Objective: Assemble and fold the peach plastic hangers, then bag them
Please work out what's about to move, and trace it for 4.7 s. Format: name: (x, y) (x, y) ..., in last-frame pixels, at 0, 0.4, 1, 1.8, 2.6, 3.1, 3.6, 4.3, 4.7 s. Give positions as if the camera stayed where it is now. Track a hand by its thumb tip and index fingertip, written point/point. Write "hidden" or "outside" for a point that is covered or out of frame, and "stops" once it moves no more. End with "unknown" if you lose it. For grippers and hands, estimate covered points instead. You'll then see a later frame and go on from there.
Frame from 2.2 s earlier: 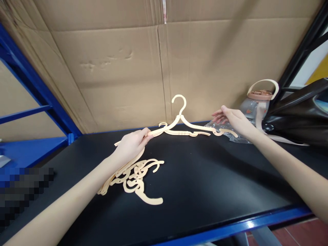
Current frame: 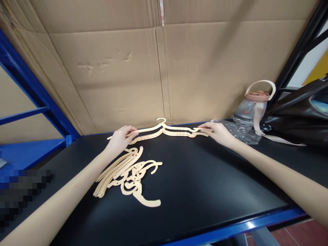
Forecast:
peach notched hanger end piece: (148, 167) (148, 167) (148, 167) (148, 167) (151, 164) (152, 153) (162, 156) (172, 158) (161, 172)
peach hanger hook piece: (152, 162) (152, 162) (152, 162) (152, 162) (152, 162) (152, 162) (152, 162) (150, 165) (145, 148)
left hand: (139, 132)/(137, 133) (142, 135)/(140, 137) (142, 137)/(139, 139) (141, 135)/(137, 136) (153, 165)/(151, 166) (158, 153)/(153, 155) (163, 145)/(161, 147) (148, 161)/(148, 158) (145, 147)/(144, 150)
right hand: (201, 129)/(198, 129) (199, 131)/(196, 132) (199, 132)/(195, 132) (199, 131)/(197, 126) (188, 157)/(183, 156) (189, 156)/(183, 156) (186, 169)/(170, 155) (181, 169)/(168, 166) (170, 192)/(161, 187)

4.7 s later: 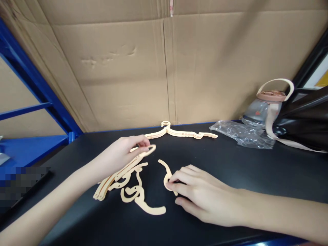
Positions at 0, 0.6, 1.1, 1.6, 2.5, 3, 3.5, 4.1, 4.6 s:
peach notched hanger end piece: (167, 178) (151, 184) stops
peach hanger hook piece: (149, 148) (175, 143) (186, 151) (190, 150) (189, 150) (192, 145) (193, 143) (194, 148) (183, 172)
peach long hanger arm piece: hidden hidden (122, 174) (122, 174) (122, 174) (151, 160) (162, 162) (167, 169) (171, 172)
left hand: (150, 148)/(148, 151) (173, 153)/(172, 158) (175, 168)/(178, 172) (163, 158)/(165, 161) (139, 149)/(141, 150) (157, 156)/(152, 161) (164, 164)/(160, 166) (171, 169)/(166, 175) (173, 173)/(173, 175)
right hand: (177, 201)/(167, 193) (173, 151)/(177, 161) (183, 161)/(185, 164) (182, 162)/(181, 163) (182, 161)/(185, 162) (183, 151)/(187, 155) (184, 146)/(186, 151) (181, 161)/(180, 162) (184, 168)/(180, 173)

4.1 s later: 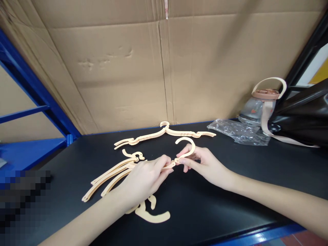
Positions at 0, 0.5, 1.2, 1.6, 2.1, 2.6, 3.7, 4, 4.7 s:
peach hanger hook piece: (192, 146) (181, 169) (188, 154) (190, 149) (191, 156) (142, 129) (137, 133) (156, 138) (172, 143)
peach long hanger arm piece: (166, 167) (169, 170) (174, 174) (164, 173) (162, 173) (108, 159) (111, 169) (140, 176) (158, 179)
peach long hanger arm piece: (118, 178) (118, 178) (118, 178) (118, 178) (118, 178) (118, 178) (126, 171) (156, 188) (176, 198)
left hand: (169, 167)/(165, 174) (172, 172)/(172, 173) (175, 173)/(171, 178) (171, 172)/(169, 168) (175, 172)/(174, 176) (140, 141)/(135, 148) (143, 152)/(132, 151) (168, 163)/(154, 162) (182, 179)/(172, 179)
right hand: (179, 160)/(178, 161) (183, 167)/(179, 171) (180, 168)/(180, 170) (179, 166)/(181, 169) (176, 173)/(179, 174) (181, 175)/(177, 173) (180, 177)/(174, 174) (175, 211)/(158, 207) outside/(158, 233)

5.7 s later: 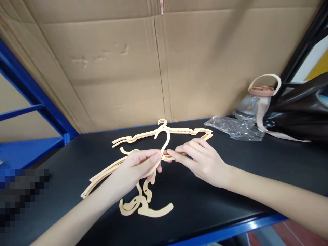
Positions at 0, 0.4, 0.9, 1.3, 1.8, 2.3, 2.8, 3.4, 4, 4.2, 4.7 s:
peach hanger hook piece: (168, 138) (173, 142) (171, 140) (169, 138) (169, 128) (184, 113) (205, 128) (211, 121) (200, 120) (200, 118) (205, 120)
peach long hanger arm piece: (154, 172) (154, 175) (154, 174) (156, 170) (160, 159) (160, 145) (183, 168) (185, 158) (185, 160) (187, 159) (187, 158)
peach long hanger arm piece: (189, 148) (188, 151) (188, 154) (188, 153) (185, 153) (195, 141) (233, 162) (228, 151) (222, 141) (221, 138) (228, 146)
peach notched hanger end piece: (129, 152) (129, 152) (129, 152) (129, 152) (129, 152) (129, 152) (129, 152) (129, 152) (136, 154) (135, 155) (137, 148)
left hand: (163, 155)/(166, 167) (165, 161)/(167, 170) (167, 159)/(171, 160) (165, 158)/(170, 156) (167, 159)/(168, 143) (156, 148)/(156, 151) (174, 176)/(175, 175) unknown
right hand: (183, 156)/(170, 153) (182, 163)/(171, 160) (179, 163)/(175, 162) (179, 161)/(174, 160) (178, 156)/(177, 147) (185, 140)/(185, 134) (180, 183)/(169, 172) (178, 149)/(179, 161) (181, 139)/(180, 164) (180, 143)/(182, 163) (184, 137)/(183, 162)

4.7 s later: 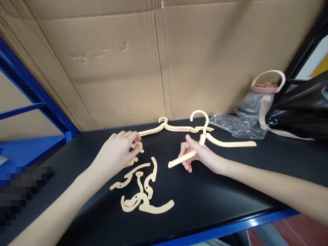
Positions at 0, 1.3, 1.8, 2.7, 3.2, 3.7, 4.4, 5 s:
peach hanger hook piece: (206, 118) (229, 124) (228, 123) (219, 120) (223, 122) (226, 128) (224, 126) (219, 148)
peach long hanger arm piece: (230, 144) (226, 143) (225, 142) (225, 145) (229, 156) (229, 156) (229, 155) (229, 146)
peach notched hanger end piece: (138, 146) (159, 161) (160, 164) (161, 158) (159, 154) (159, 155) (157, 158) (157, 164)
left hand: (139, 144)/(139, 144) (162, 161)/(162, 166) (163, 165)/(170, 165) (162, 158)/(164, 156) (161, 158)/(157, 159) (162, 159)/(154, 162) (162, 160)/(151, 164) (164, 169)/(150, 169)
right hand: (185, 135)/(184, 160) (178, 165)/(173, 157) (178, 166)/(173, 159) (176, 158)/(170, 153) (176, 156)/(169, 151) (175, 160)/(167, 152) (175, 161)/(166, 153) (177, 166)/(167, 156)

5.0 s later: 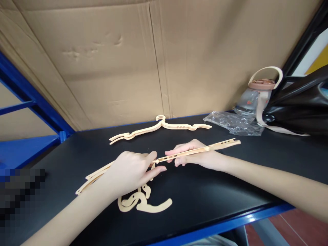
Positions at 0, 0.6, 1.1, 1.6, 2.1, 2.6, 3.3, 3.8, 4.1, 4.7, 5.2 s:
peach hanger hook piece: (217, 146) (242, 146) (220, 139) (228, 135) (240, 143) (236, 140) (247, 143) (231, 117) (210, 107) (225, 116) (213, 109)
peach long hanger arm piece: (182, 154) (186, 158) (186, 158) (186, 157) (189, 159) (188, 157) (189, 150) (187, 148) (188, 147) (187, 148) (188, 152)
peach long hanger arm piece: (228, 143) (217, 137) (227, 135) (223, 136) (217, 134) (219, 133) (220, 131) (221, 133) (231, 139) (226, 141) (223, 138)
peach notched hanger end piece: (154, 163) (159, 175) (160, 172) (160, 171) (163, 177) hidden hidden (159, 156) (159, 153) (160, 155) (160, 168)
left hand: (162, 168)/(148, 168) (162, 177)/(160, 179) (162, 171)/(158, 182) (161, 172)/(159, 181) (164, 175)/(162, 185) (157, 173)/(156, 182) (149, 166)/(157, 166) (159, 160)/(157, 163) (159, 153)/(156, 163) (158, 157)/(156, 164) (164, 163)/(162, 175)
right hand: (175, 164)/(164, 155) (180, 173)/(166, 165) (181, 172)/(167, 163) (181, 170)/(167, 162) (183, 175)/(169, 168) (181, 171)/(170, 166) (181, 162)/(170, 155) (179, 160)/(169, 154) (178, 153)/(172, 153) (176, 156)/(169, 151) (179, 162)/(173, 159)

